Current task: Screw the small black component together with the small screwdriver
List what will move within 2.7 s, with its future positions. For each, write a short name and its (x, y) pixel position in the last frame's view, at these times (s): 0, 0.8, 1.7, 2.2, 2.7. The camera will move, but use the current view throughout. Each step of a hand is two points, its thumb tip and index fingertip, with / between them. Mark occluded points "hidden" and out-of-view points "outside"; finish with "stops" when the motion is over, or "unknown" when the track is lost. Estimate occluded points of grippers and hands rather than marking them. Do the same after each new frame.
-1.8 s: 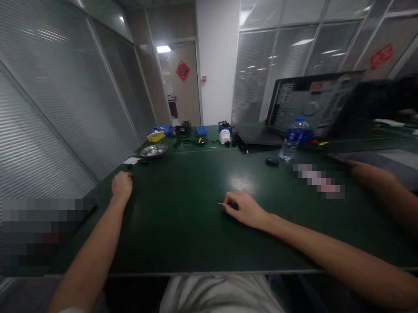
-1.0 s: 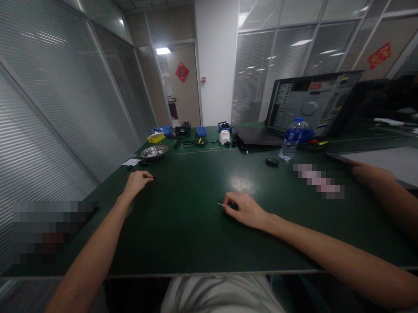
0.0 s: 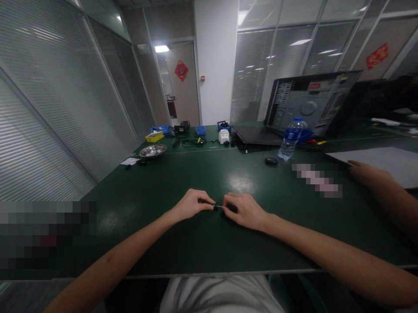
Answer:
small black component: (214, 206) (216, 206) (211, 204) (180, 180) (136, 177)
left hand: (214, 209)/(217, 205) (214, 206)/(217, 203) (216, 209)/(218, 207) (182, 183)/(184, 179) (137, 177)/(138, 175)

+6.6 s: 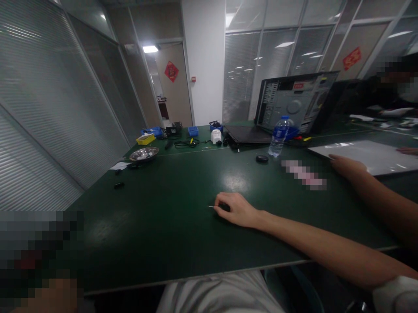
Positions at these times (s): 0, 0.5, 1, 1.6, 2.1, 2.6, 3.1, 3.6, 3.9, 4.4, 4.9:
small screwdriver: (220, 207) (220, 207) (220, 207) (218, 207) (221, 206) (220, 207) (221, 206) (226, 198) (225, 199) (227, 192) (227, 192)
small black component: (119, 185) (119, 185) (119, 185) (121, 183) hidden hidden hidden (209, 197) (210, 200) (212, 202) (215, 203)
right hand: (218, 209)/(217, 209) (217, 209)/(217, 209) (216, 210)/(217, 209) (215, 210)/(216, 210) (217, 210)/(216, 210) (217, 210)/(217, 210) (219, 209)/(219, 209) (223, 200)/(224, 200) (221, 201)/(222, 201) (222, 194)/(223, 196) (222, 194)/(223, 196)

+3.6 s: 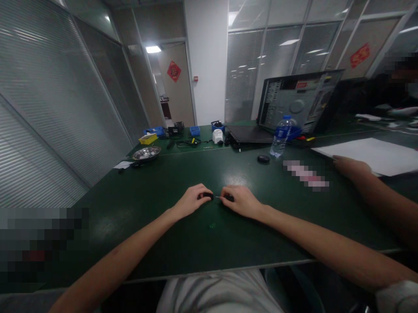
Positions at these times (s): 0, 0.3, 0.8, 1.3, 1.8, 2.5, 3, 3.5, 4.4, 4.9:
small black component: (208, 196) (209, 198) (210, 200) (214, 202) (213, 202) (211, 201) (213, 203) (212, 201) (210, 202) (193, 192)
left hand: (211, 199)/(214, 196) (212, 202)/(215, 198) (214, 205)/(216, 197) (214, 202)/(216, 202) (212, 201)/(215, 200) (211, 202)/(214, 199) (212, 203)/(214, 201) (211, 199)/(214, 198) (214, 206)/(215, 201) (193, 193)/(197, 189)

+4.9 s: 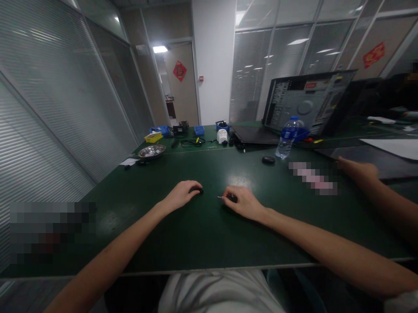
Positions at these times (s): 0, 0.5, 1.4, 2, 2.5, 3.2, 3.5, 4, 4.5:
small black component: (199, 190) (121, 181) (119, 182) (118, 181) (119, 181) (119, 181) (123, 181) stops
left hand: (198, 191)/(202, 187) (122, 181)/(122, 178) (119, 181)/(120, 178) (119, 179)/(117, 178) (118, 178)/(118, 178) (118, 179)/(117, 180) (121, 180)/(121, 180) stops

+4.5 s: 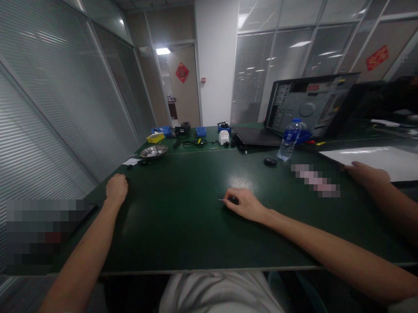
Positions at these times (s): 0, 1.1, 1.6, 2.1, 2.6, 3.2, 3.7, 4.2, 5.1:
small black component: (127, 179) (128, 179) (132, 179) (215, 201) (216, 204) stops
left hand: (126, 180)/(125, 182) (125, 180)/(124, 180) (131, 179)/(131, 179) (212, 204)/(216, 197) (215, 206)/(218, 202) (217, 208)/(219, 204) (217, 208)/(219, 204) (217, 208)/(219, 204) (215, 204)/(218, 204)

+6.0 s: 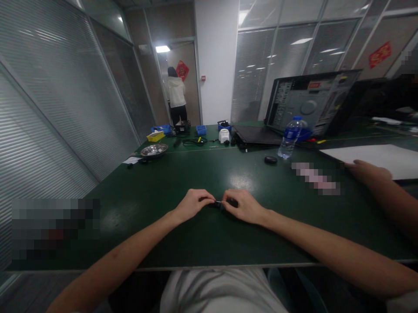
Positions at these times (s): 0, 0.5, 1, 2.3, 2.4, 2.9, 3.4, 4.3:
small black component: (216, 204) (215, 203) (216, 200) (124, 178) (124, 178) (123, 178) (121, 177) (124, 179)
left hand: (214, 201)/(217, 203) (213, 196)/(218, 196) (218, 204)/(218, 201) (123, 178)/(126, 176) (123, 178)/(126, 176) (122, 178)/(123, 176) (122, 178)/(121, 176) (125, 181)/(126, 178)

